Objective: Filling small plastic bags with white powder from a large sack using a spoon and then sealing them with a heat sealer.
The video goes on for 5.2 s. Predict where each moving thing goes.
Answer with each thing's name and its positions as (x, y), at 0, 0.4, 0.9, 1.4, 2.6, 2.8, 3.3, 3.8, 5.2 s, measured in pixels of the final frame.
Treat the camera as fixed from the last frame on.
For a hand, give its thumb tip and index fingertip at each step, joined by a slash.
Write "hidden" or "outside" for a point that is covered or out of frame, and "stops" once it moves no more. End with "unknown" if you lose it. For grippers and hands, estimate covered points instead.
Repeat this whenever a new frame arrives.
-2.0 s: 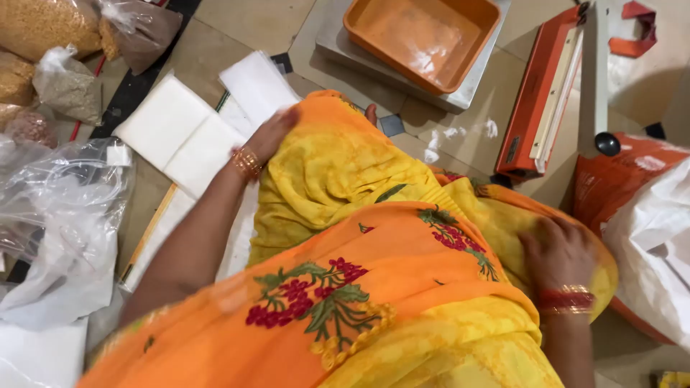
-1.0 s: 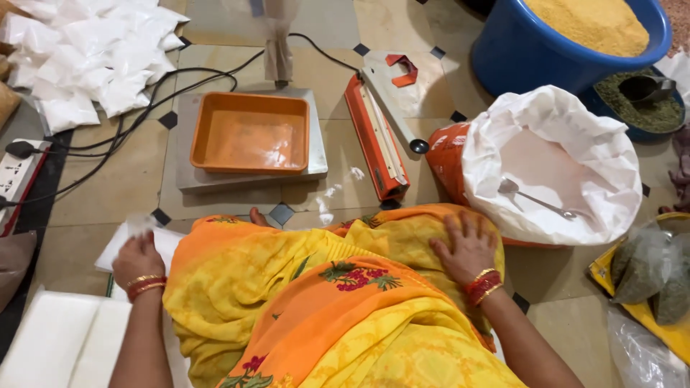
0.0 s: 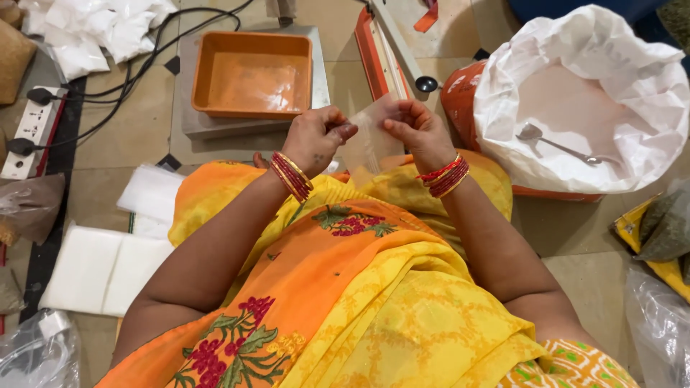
small clear plastic bag: (372, 135) (354, 117) (357, 120) (366, 129) (435, 138) (511, 109) hidden hidden hidden
metal spoon: (555, 144) (555, 144) (555, 144) (555, 144) (548, 128) (566, 130) (618, 165) (600, 139) (611, 126)
left hand: (352, 128)/(345, 129) (324, 98)/(323, 112) (398, 167)/(384, 137) (363, 179)/(376, 169) (408, 162)/(425, 130) (473, 131)/(505, 101) (538, 117)/(553, 115) (537, 135)/(539, 133) (518, 115)/(515, 116)
right hand: (391, 124)/(393, 109) (389, 150)/(383, 133) (390, 144)/(398, 130) (466, 125)/(473, 105) (561, 135)/(565, 136) (580, 147)/(590, 141) (658, 188)/(669, 177) (637, 143)/(640, 142) (655, 145)/(663, 135)

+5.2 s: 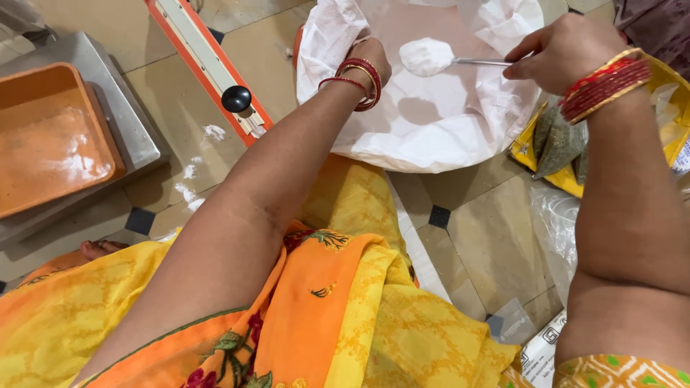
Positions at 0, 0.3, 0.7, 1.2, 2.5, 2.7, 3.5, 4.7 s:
small clear plastic bag: hidden hidden hidden hidden hidden (418, 28) (407, 46) (85, 120)
metal spoon: (466, 61) (429, 61) (462, 41) (427, 91) (421, 97) stops
left hand: (377, 69)/(376, 70) (379, 73)/(376, 71) (374, 74)/(372, 73) (374, 70)/(376, 63) (415, 28)/(408, 29) (428, 4)/(417, 1) (406, 94)/(385, 59) (62, 344)/(63, 367)
right hand: (510, 76)/(516, 60) (471, 57)/(472, 54) (500, 38)/(506, 42) (452, 94)/(451, 87) (404, 73)/(414, 66) (415, 44)/(417, 50) (412, 30)/(416, 38) (119, 110)/(132, 115)

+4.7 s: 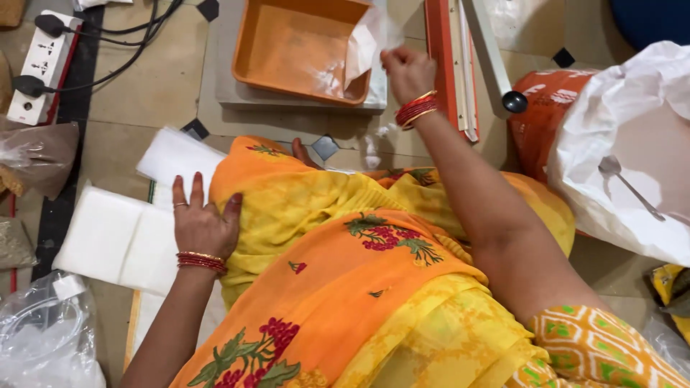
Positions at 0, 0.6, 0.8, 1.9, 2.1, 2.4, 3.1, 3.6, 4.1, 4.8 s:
small clear plastic bag: (364, 45) (354, 64) stops
metal spoon: (630, 185) (630, 185) (606, 185) (657, 183) (643, 185) (633, 185) (625, 179) (643, 191) (650, 156) (393, 70)
left hand: (236, 195)/(211, 212) (241, 189)/(215, 161) (272, 178)/(250, 150) (346, 189)/(330, 181) (353, 185)/(335, 177) (354, 186)/(340, 175) (356, 186)/(345, 172) (357, 183)/(346, 171) (362, 189)/(352, 179) (373, 199)/(363, 188)
right hand: (384, 51)/(384, 61) (645, 136)/(657, 128) (606, 195)/(620, 198) (667, 217)/(683, 211) (663, 223)/(675, 215) (657, 230)/(662, 216) (640, 204)/(649, 200) (662, 231)/(672, 223) outside (418, 77)/(417, 76)

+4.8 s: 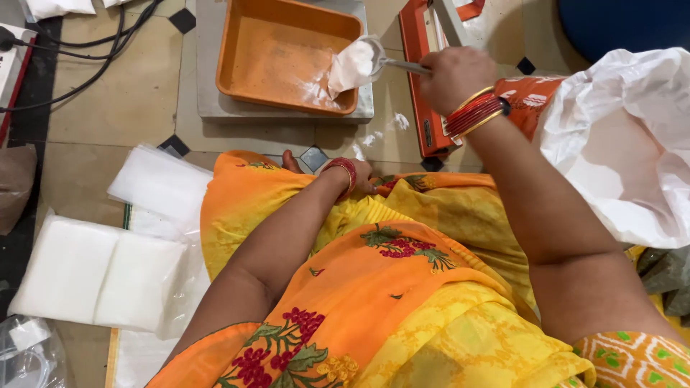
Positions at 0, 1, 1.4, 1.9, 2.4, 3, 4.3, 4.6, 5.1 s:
small clear plastic bag: (354, 65) (354, 65) (354, 65) (354, 65) (354, 65) (347, 49) (435, 111) (422, 125) (429, 125)
metal spoon: (399, 65) (679, 178) (608, 191) hidden hidden (593, 188) stops
left hand: (376, 196)/(364, 185) (372, 194)/(363, 187) (375, 185)/(366, 182) (351, 184)/(345, 171) (368, 185)/(362, 176) (349, 75)/(337, 63) (420, 112)/(413, 110) (417, 115)/(412, 114) (415, 118)/(397, 108)
right hand: (425, 71)/(422, 69) outside (613, 195)/(615, 186) (517, 213)/(527, 196) (492, 177)/(495, 161) (416, 172)/(416, 160) (440, 142)/(443, 125) (434, 145)/(440, 144) (449, 129)/(459, 133)

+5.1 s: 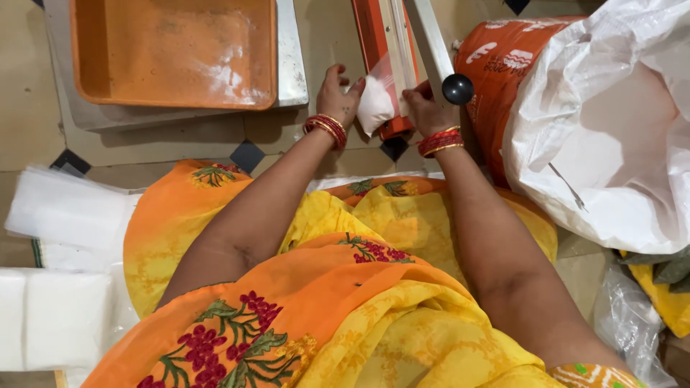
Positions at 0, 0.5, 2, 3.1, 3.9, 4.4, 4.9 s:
small clear plastic bag: (377, 99) (380, 82) (382, 74) (379, 76) (374, 91) (367, 166) (354, 207)
orange heat sealer with grey lever: (395, 45) (395, 45) (392, 50) (388, 25) stops
left hand: (362, 80)/(340, 65) (369, 81)/(367, 81) (357, 54)/(362, 67) (364, 79)/(361, 73) (364, 97)/(348, 71) (346, 129)/(341, 115) (351, 167)/(352, 160)
right hand: (405, 91)/(417, 95) (420, 84)/(427, 88) (424, 69)/(439, 56) (423, 79)/(423, 75) (370, 97)/(362, 94) (359, 125)/(356, 114) (361, 125)/(352, 122)

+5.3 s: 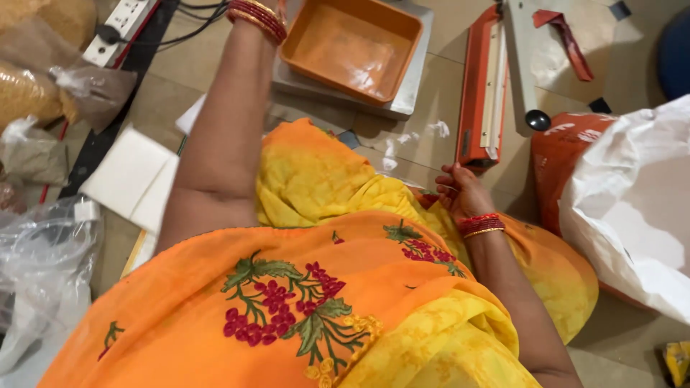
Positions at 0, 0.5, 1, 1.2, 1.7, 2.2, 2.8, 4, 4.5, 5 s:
metal spoon: hidden hidden hidden hidden hidden hidden hidden (678, 198) (666, 197) outside
small clear plastic bag: hidden hidden (225, 116) (258, 99) (456, 139) (458, 143) (452, 151) (499, 156) (498, 160) outside
left hand: (363, 33)/(357, 30) (237, 129)/(221, 119) (240, 138)/(237, 133) (259, 112)/(253, 112) (427, 190)/(440, 149) (436, 174)/(431, 173) (454, 161)/(438, 155) (466, 170)/(485, 144) (472, 174)/(494, 156) outside
right hand: (458, 163)/(447, 168) (437, 173)/(433, 174) (439, 179)/(437, 180) (436, 173)/(430, 175) (477, 146)/(478, 140) (488, 143)/(488, 141) (473, 168)/(472, 157) (669, 217)/(669, 222) (635, 210)/(632, 211) outside

